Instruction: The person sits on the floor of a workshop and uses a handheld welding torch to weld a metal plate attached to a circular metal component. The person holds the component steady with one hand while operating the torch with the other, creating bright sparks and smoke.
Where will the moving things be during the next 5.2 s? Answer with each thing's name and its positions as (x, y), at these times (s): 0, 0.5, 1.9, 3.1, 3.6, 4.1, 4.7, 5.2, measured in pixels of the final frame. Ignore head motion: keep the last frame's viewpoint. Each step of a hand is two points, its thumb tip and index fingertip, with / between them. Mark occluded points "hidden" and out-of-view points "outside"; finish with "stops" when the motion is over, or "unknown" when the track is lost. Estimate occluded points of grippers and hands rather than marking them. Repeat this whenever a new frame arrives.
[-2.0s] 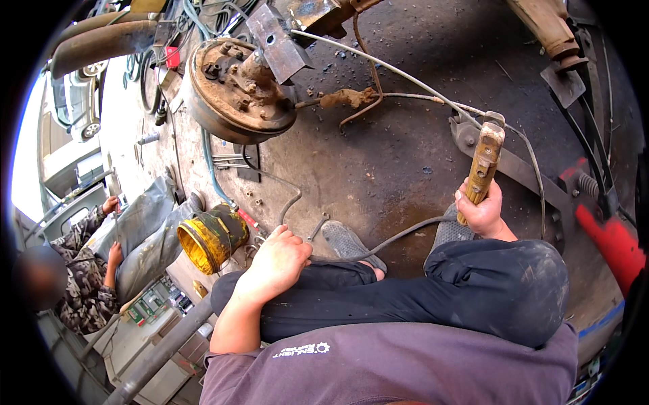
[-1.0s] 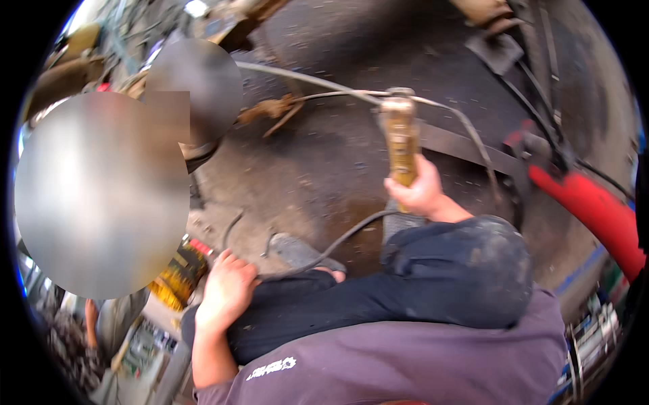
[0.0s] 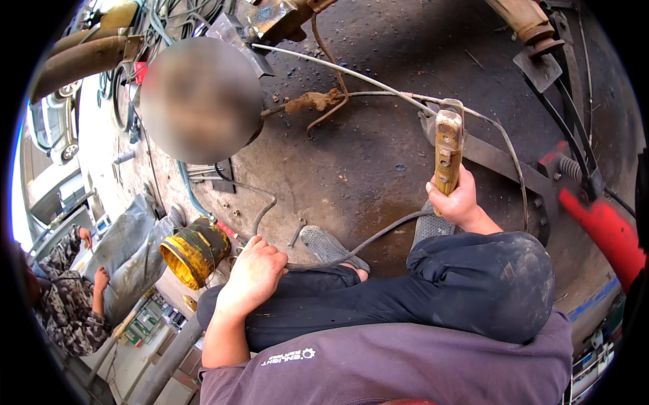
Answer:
yellow welding electrode holder with rod: (448, 148) (445, 146) (456, 198) (453, 152) (452, 151) (442, 169) (462, 159) (453, 151)
gray welding cable: (355, 251) (355, 251) (359, 260) (345, 177) stops
left hand: (285, 273)/(278, 269) (283, 273)/(278, 270) (303, 273)/(298, 266) (149, 88)/(154, 84) stops
right hand: (430, 186)/(435, 173) (429, 185)/(435, 172) (439, 193)/(441, 192) (434, 185)/(440, 176) (433, 186)/(439, 176) (431, 182)/(437, 175) (435, 188)/(441, 175) (434, 184)/(439, 170)

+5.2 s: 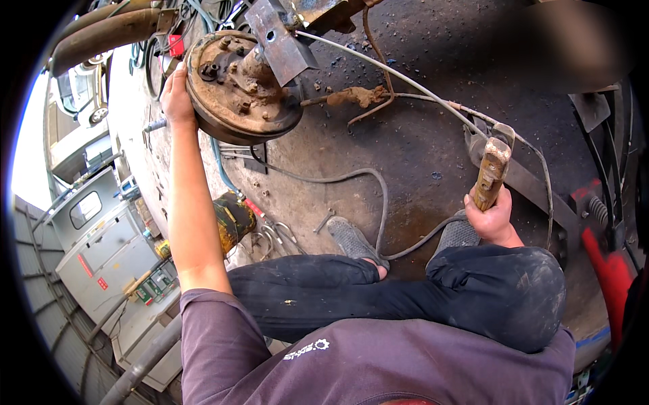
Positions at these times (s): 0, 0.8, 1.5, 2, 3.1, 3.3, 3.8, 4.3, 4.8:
yellow welding electrode holder with rod: (492, 170) (496, 173) (459, 207) (508, 226) (499, 165) (501, 164) (500, 163) (500, 163) (507, 172)
right hand: (467, 200)/(474, 186) (470, 200)/(474, 188) (468, 205)/(473, 191) (476, 205)/(487, 199) (473, 198)/(480, 182) (475, 199)/(480, 186) (473, 198)/(480, 184) (473, 198)/(480, 184) (474, 202)/(481, 196)

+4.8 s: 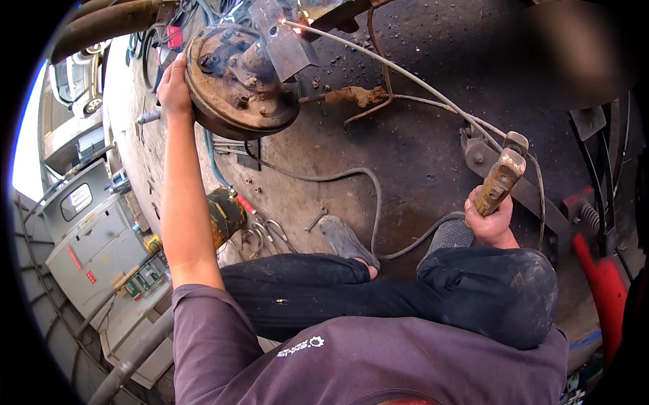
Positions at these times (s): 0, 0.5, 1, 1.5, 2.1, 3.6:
yellow welding electrode holder with rod: (501, 176) (495, 168) (492, 165) (490, 169) (497, 173) (494, 165)
right hand: (467, 205)/(475, 199) (468, 200)/(476, 191) (467, 198)/(473, 184) (466, 200)/(473, 185) stops

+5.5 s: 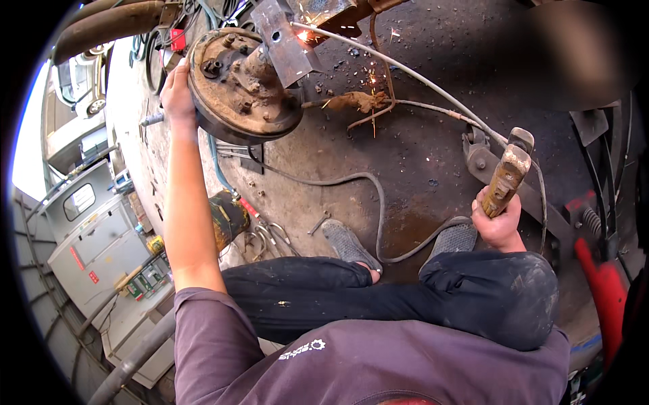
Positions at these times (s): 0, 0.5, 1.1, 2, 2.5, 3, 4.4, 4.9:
yellow welding electrode holder with rod: (507, 175) (501, 167) (497, 165) (509, 177) (499, 166) (496, 162) (501, 164) (497, 161)
right hand: (475, 205)/(482, 195) (476, 200)/(484, 196) (474, 199)/(483, 192) (475, 201)/(482, 196) (475, 196)/(482, 185) (474, 195)/(482, 189) (475, 196)/(482, 182) (474, 194)/(481, 181)

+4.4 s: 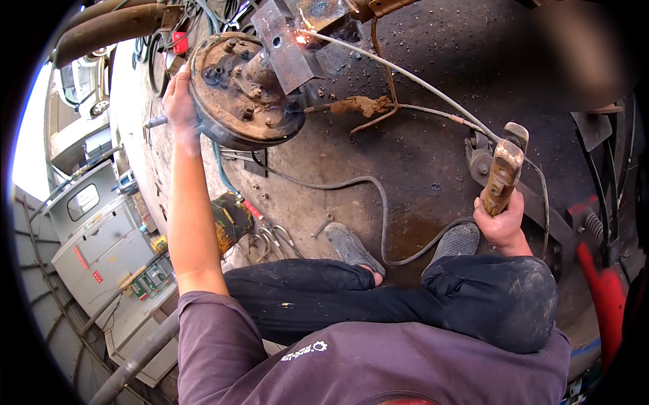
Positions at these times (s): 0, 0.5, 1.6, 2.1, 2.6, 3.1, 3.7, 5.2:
yellow welding electrode holder with rod: (504, 170) (500, 166) (511, 175) (501, 168) (495, 164) (494, 163) (501, 169) (491, 162)

